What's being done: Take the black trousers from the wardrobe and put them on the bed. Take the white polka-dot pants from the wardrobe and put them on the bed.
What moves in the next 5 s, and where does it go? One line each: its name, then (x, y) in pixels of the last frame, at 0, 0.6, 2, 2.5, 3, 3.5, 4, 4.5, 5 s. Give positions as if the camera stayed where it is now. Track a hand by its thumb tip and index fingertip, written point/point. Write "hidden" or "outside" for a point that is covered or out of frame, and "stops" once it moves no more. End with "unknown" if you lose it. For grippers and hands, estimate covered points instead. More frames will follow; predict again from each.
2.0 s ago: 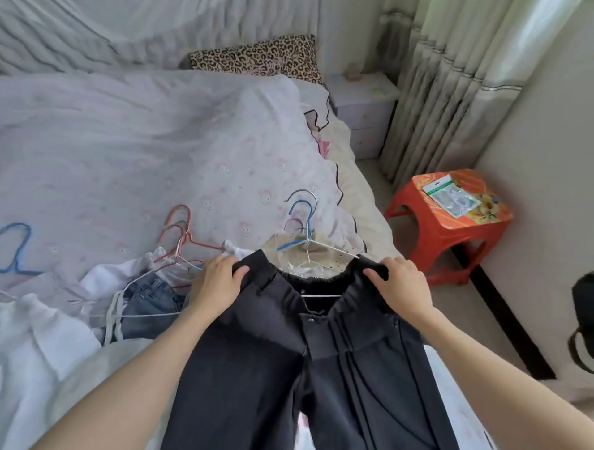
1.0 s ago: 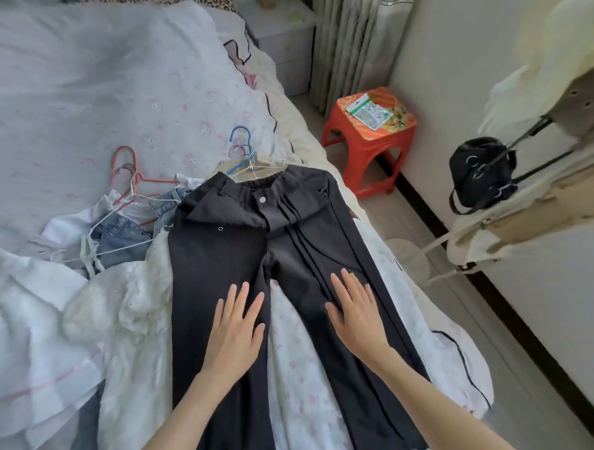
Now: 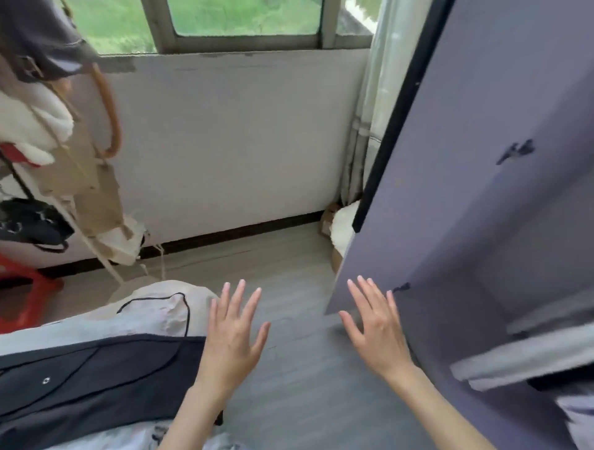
white polka-dot pants on hanger: hidden outside outside outside outside outside outside outside (491, 285)
left hand: (266, 316)/(257, 294) (524, 296)/(506, 279) outside outside outside outside/(593, 185) (549, 183)/(529, 184) (495, 192)/(476, 205) (407, 292)/(403, 310)
right hand: (344, 309)/(349, 282) outside outside outside outside outside outside (592, 187)/(593, 205) (479, 211)/(465, 221)

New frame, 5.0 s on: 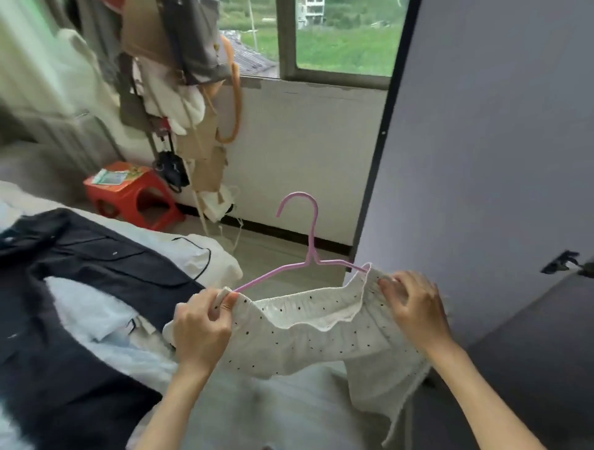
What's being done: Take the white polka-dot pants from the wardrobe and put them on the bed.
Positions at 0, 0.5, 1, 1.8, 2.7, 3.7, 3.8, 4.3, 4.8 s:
white polka-dot pants on hanger: (311, 339) (120, 383) outside outside outside outside stops
left hand: (233, 292)/(232, 308) outside outside outside outside outside outside (31, 348)/(56, 329) (232, 367)/(255, 343)
right hand: (382, 278)/(386, 290) (140, 270)/(167, 268) outside outside outside outside outside (77, 336)/(114, 324) (278, 429)/(322, 421)

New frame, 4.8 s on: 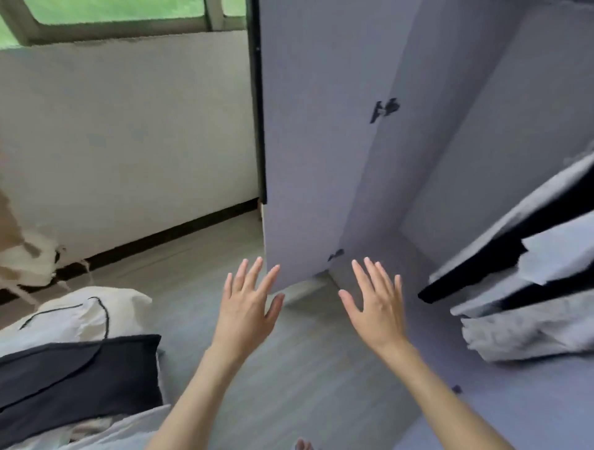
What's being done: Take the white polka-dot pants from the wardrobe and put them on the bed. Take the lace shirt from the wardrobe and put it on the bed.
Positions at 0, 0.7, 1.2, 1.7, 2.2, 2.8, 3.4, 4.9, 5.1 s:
cream lace shirt on hanger: (515, 218) (515, 218) (515, 218) (528, 212) (500, 209) (486, 199) (450, 249) (260, 307) (236, 355)
left hand: (281, 295)/(274, 274) (440, 227)/(440, 217) (539, 161)/(540, 161) outside outside/(577, 134) (566, 107)/(551, 116) (489, 149)/(479, 157) (224, 293)/(224, 299) (163, 391)/(163, 406)
right hand: (344, 290)/(354, 268) (520, 239)/(537, 238) outside outside outside outside (526, 131)/(519, 137) (279, 227)/(280, 229) (219, 269)/(233, 267)

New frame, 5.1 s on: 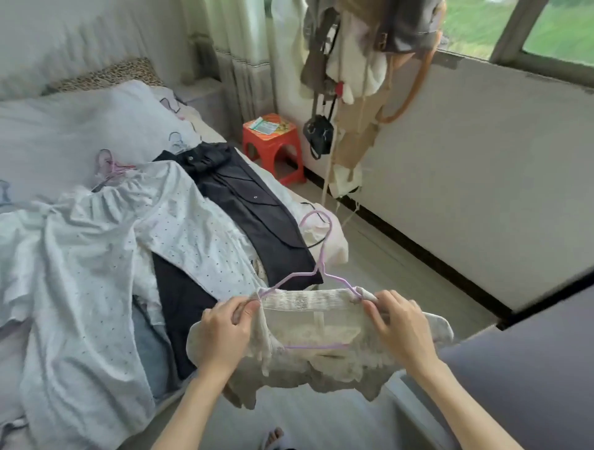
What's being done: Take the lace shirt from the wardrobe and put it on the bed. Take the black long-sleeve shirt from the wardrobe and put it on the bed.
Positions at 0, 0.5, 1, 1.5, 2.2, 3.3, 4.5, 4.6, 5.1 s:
cream lace shirt on hanger: (316, 353) (130, 352) (5, 347) outside outside outside outside outside hidden
left hand: (257, 297)/(251, 302) (4, 339)/(13, 350) outside outside outside outside (35, 278)/(63, 258) (65, 295)/(93, 271) (247, 404)/(280, 376)
right hand: (365, 300)/(375, 314) (154, 264)/(183, 269) outside/(22, 241) outside outside (17, 218)/(23, 208) (69, 300)/(120, 281) (91, 323)/(145, 306) outside

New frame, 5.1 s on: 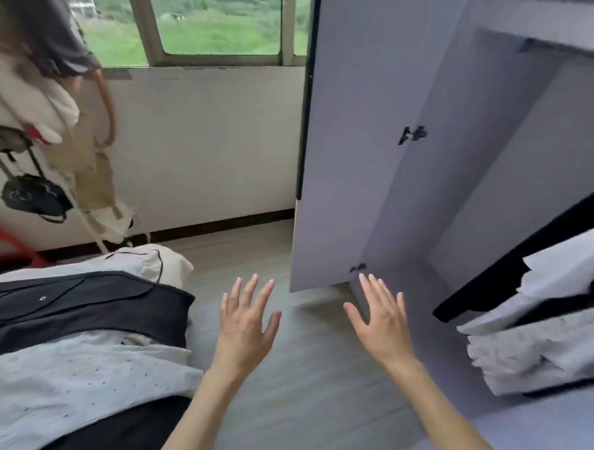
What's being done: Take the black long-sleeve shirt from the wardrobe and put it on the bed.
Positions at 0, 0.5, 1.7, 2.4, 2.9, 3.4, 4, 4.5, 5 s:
black long-sleeve shirt on hanger: (506, 269) (506, 269) outside outside (539, 184) (494, 209) (390, 190) (284, 229) (233, 274)
left hand: (278, 310)/(271, 290) (372, 250)/(375, 237) outside outside (544, 163)/(532, 171) (450, 160)/(453, 160) (364, 157)/(351, 173) (232, 212)/(231, 226) (162, 284)/(169, 311)
right hand: (349, 304)/(363, 270) (444, 265)/(467, 264) outside outside (590, 133)/(582, 140) (499, 158)/(496, 162) (424, 143)/(419, 152) (312, 184)/(320, 193) (223, 199)/(234, 207)

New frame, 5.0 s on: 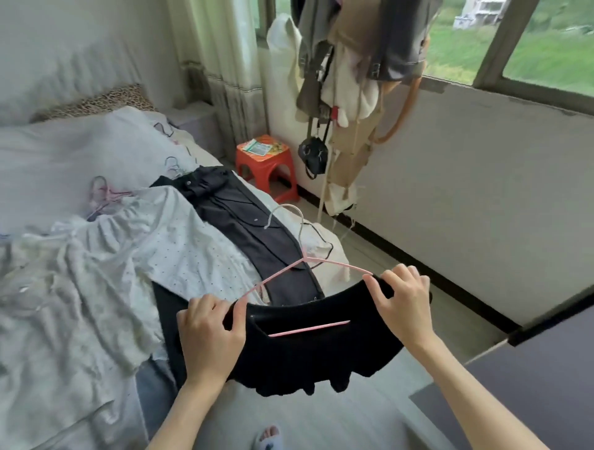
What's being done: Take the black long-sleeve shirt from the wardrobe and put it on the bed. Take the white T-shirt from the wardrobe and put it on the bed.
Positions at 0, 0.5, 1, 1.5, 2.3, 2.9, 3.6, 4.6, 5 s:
black long-sleeve shirt on hanger: (306, 348) (229, 278) (199, 203) (203, 205) (208, 231) (215, 224) (215, 224) hidden hidden
left hand: (240, 299)/(230, 321) (126, 181)/(125, 203) (113, 107)/(108, 122) (139, 155)/(137, 159) (156, 182)/(153, 183) (183, 175)/(181, 177) (283, 219)/(291, 213) outside unknown
right hand: (369, 273)/(378, 287) (261, 140)/(276, 151) (216, 90)/(227, 97) (208, 132)/(210, 133) (210, 163)/(211, 166) (230, 173)/(234, 163) (330, 224)/(356, 223) unknown

